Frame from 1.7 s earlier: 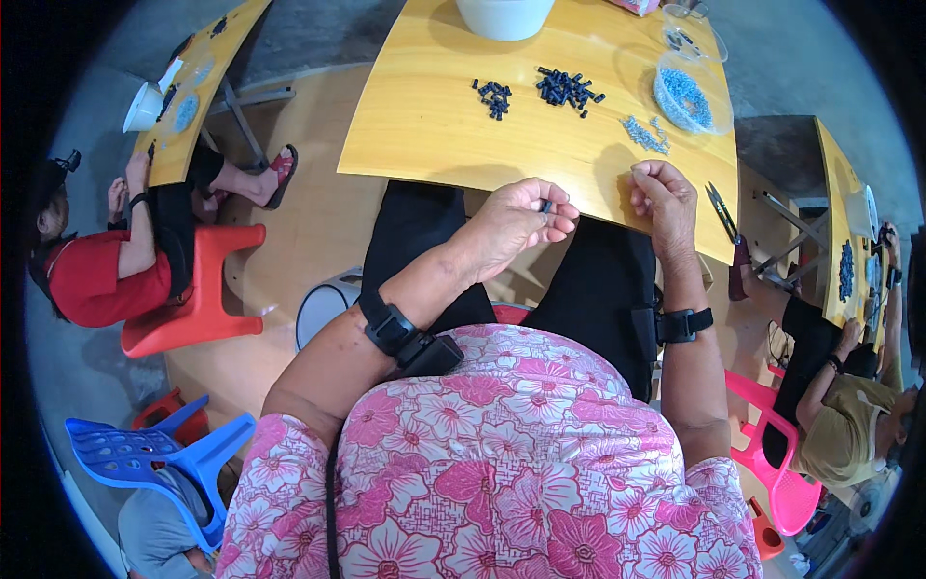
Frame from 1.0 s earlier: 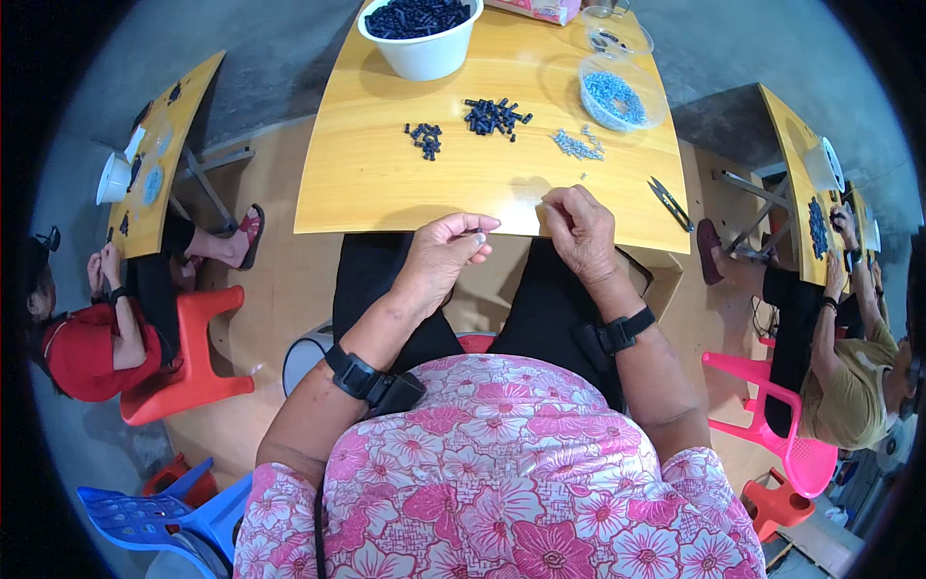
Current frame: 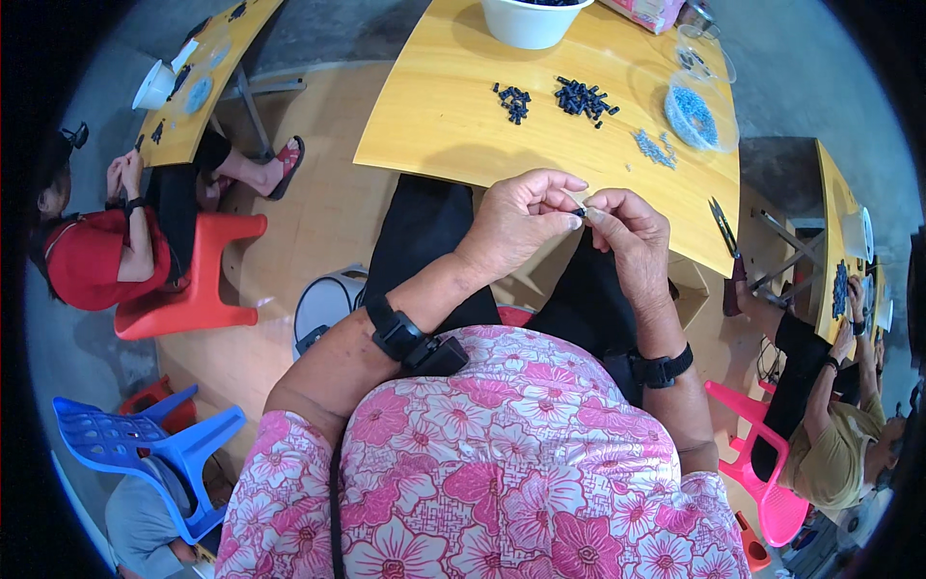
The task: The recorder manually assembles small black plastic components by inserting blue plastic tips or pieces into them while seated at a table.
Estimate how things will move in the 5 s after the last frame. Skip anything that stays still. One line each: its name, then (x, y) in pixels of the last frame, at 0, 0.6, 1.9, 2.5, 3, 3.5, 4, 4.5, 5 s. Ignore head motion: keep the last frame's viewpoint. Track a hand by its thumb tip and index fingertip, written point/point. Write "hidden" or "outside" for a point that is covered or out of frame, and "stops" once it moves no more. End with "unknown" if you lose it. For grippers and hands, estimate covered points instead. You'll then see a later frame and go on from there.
small black plastic tube: (579, 213) (578, 211) (552, 173) (557, 173) (557, 174) (552, 195) (573, 215) stops
left hand: (573, 220)/(578, 189) (574, 219)/(581, 189) (546, 182)/(554, 170) (553, 180)/(556, 165) (555, 183)/(555, 169) (543, 204)/(550, 192) (562, 222)/(573, 205) stops
right hand: (591, 212)/(587, 210) (589, 214)/(584, 208) (619, 186)/(611, 179) (602, 138)/(612, 133) (604, 137)/(611, 139) (599, 216)/(602, 213) (600, 222)/(594, 213) (599, 216)/(591, 210) (593, 218)/(589, 207)

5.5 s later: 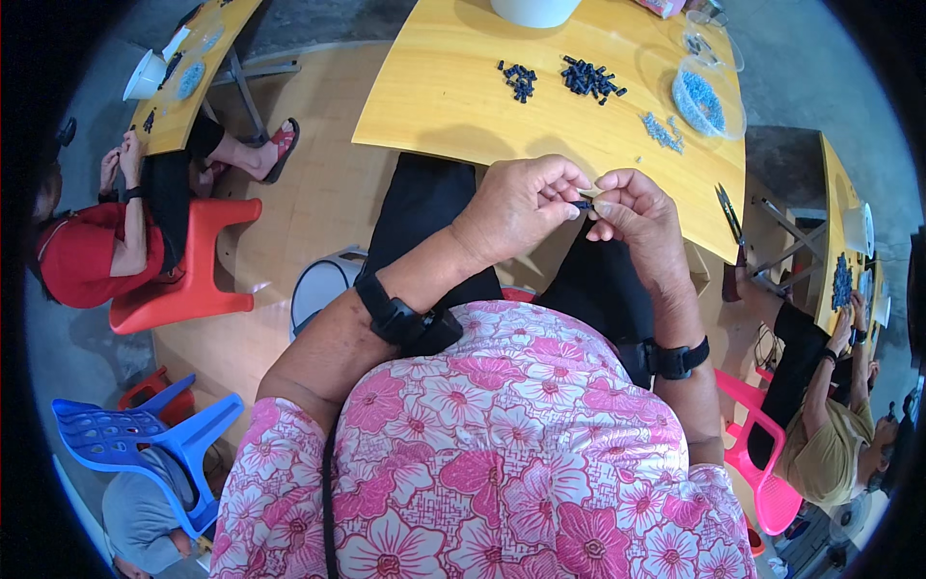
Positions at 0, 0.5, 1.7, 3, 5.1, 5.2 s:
small black plastic tube: (580, 204) (579, 214) (575, 190) (573, 187) (578, 198) (580, 198)
small black plastic cap: (590, 204) (587, 216) (581, 187) (577, 182) (579, 188) (581, 189)
left hand: (575, 209)/(580, 190) (574, 215)/(582, 197) (567, 194)/(564, 171) (567, 189)/(565, 173) (595, 234)/(597, 177) (596, 235)/(600, 176)
right hand: (598, 202)/(598, 186) (594, 211)/(594, 186) (591, 185)/(581, 180) (579, 188)/(573, 177) (574, 210)/(574, 186) (576, 210)/(576, 186)

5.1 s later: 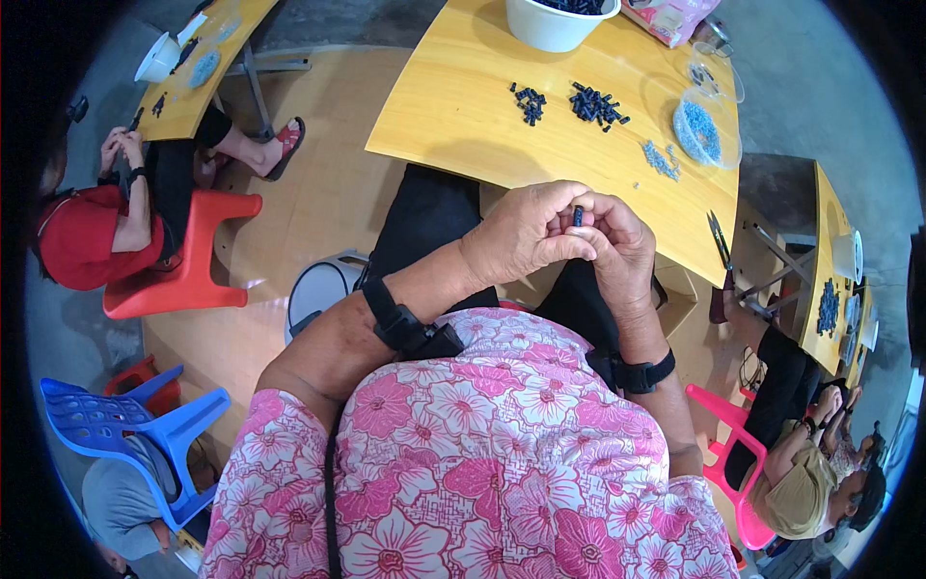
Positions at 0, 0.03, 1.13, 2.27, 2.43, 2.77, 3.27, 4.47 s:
small black plastic tube: hidden hidden hidden hidden hidden (589, 126) (581, 132) (572, 174)
left hand: (591, 253)/(597, 201) (592, 254)/(599, 199) (553, 194)/(562, 187) (554, 199)/(561, 189) (553, 198)/(559, 190) (556, 198)/(561, 187) (555, 197)/(560, 187) (564, 182)/(568, 178)
right hand: (572, 230)/(574, 207) (575, 230)/(576, 207) (654, 222)/(656, 214) (595, 132)/(595, 125) (594, 135)/(593, 129) (593, 131)/(593, 126) (588, 140)/(588, 124) (572, 195)/(579, 172)

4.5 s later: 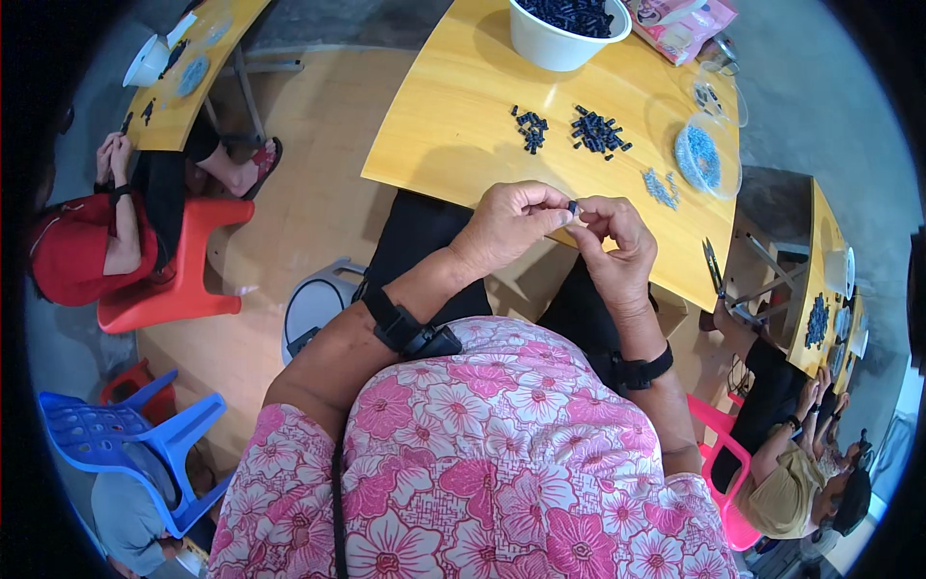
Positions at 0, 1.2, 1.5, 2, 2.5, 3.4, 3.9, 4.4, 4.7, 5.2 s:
small black plastic tube: (573, 207) (562, 230) (573, 222) (564, 213) (566, 213) (571, 211) (572, 213) (573, 208) stops
tiny pale blue plastic insert: (636, 215) (636, 215) (636, 215) (633, 212) (630, 215) (602, 207) (580, 209) (578, 207) (580, 202) hidden
left hand: (565, 216)/(569, 211) (556, 238)/(554, 226) (565, 228)/(567, 218) (559, 220)/(556, 212) (560, 220)/(558, 212) (563, 218)/(560, 211) (562, 222)/(555, 214) (564, 216)/(556, 210) (565, 210)/(559, 208) (566, 206)/(559, 206)
right hand: (571, 228)/(580, 206) (571, 239)/(574, 225) (594, 233)/(597, 222) (644, 221)/(641, 214) (638, 223)/(635, 219) (608, 212)/(612, 205) (579, 219)/(589, 201) (585, 219)/(586, 200) (580, 214)/(580, 202) (588, 209)/(581, 201)

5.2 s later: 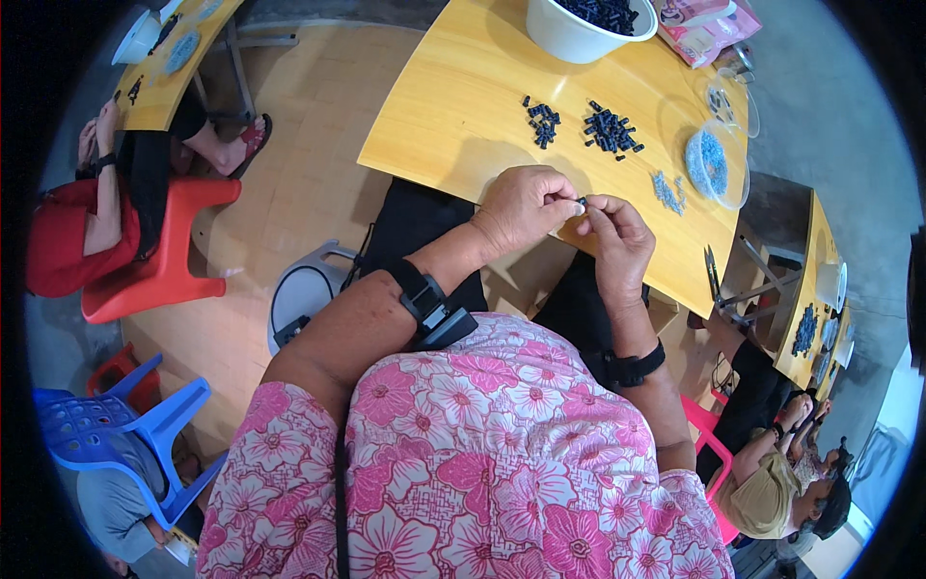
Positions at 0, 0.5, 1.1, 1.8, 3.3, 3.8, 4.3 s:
small black plastic tube: (582, 203) (577, 204) (577, 207) (567, 214) (577, 291) (575, 295) (572, 297)
small black plastic cap: hidden hidden (591, 146) (605, 217) (584, 291) (582, 295) (578, 298)
left hand: (572, 205)/(564, 204) (569, 207)/(564, 202) (575, 212)/(569, 205) (561, 220)/(560, 214) (569, 302)/(564, 292) (569, 303)/(565, 295) (565, 300)/(561, 288)
right hand: (594, 209)/(587, 201) (588, 218)/(585, 211) (599, 147)/(598, 137) (611, 214)/(610, 209) (590, 294)/(590, 283) (589, 293)/(588, 286) (586, 301)/(576, 284)

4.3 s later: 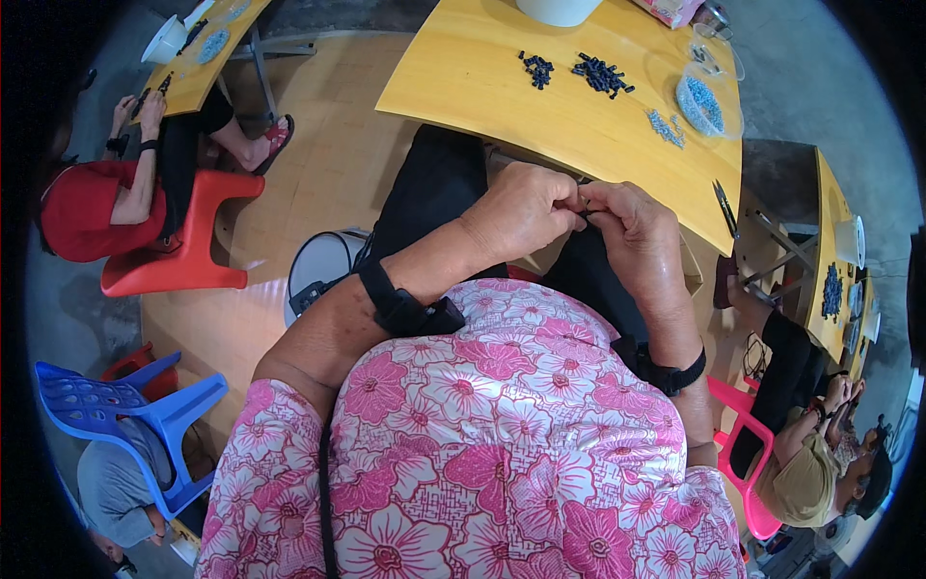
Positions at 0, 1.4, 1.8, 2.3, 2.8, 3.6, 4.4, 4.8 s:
small black plastic tube: (583, 214) (584, 199) (584, 186) (589, 190) (587, 200) (588, 203) hidden hidden
small black plastic cap: (589, 214) (587, 196) (585, 180) (590, 184) (589, 189) (590, 192) hidden hidden
left hand: (577, 220)/(571, 210) (583, 207)/(582, 211) (582, 199)/(579, 204) (584, 202)/(583, 194) (594, 233)/(604, 175) (603, 234)/(598, 186) (568, 206)/(589, 167) (570, 193)/(584, 173)
right hand: (597, 216)/(584, 195) (593, 210)/(591, 191) (586, 209)/(592, 187) (585, 211)/(593, 184) (589, 213)/(593, 184) (589, 217)/(589, 182) (677, 280)/(683, 264) (685, 236)/(687, 232)

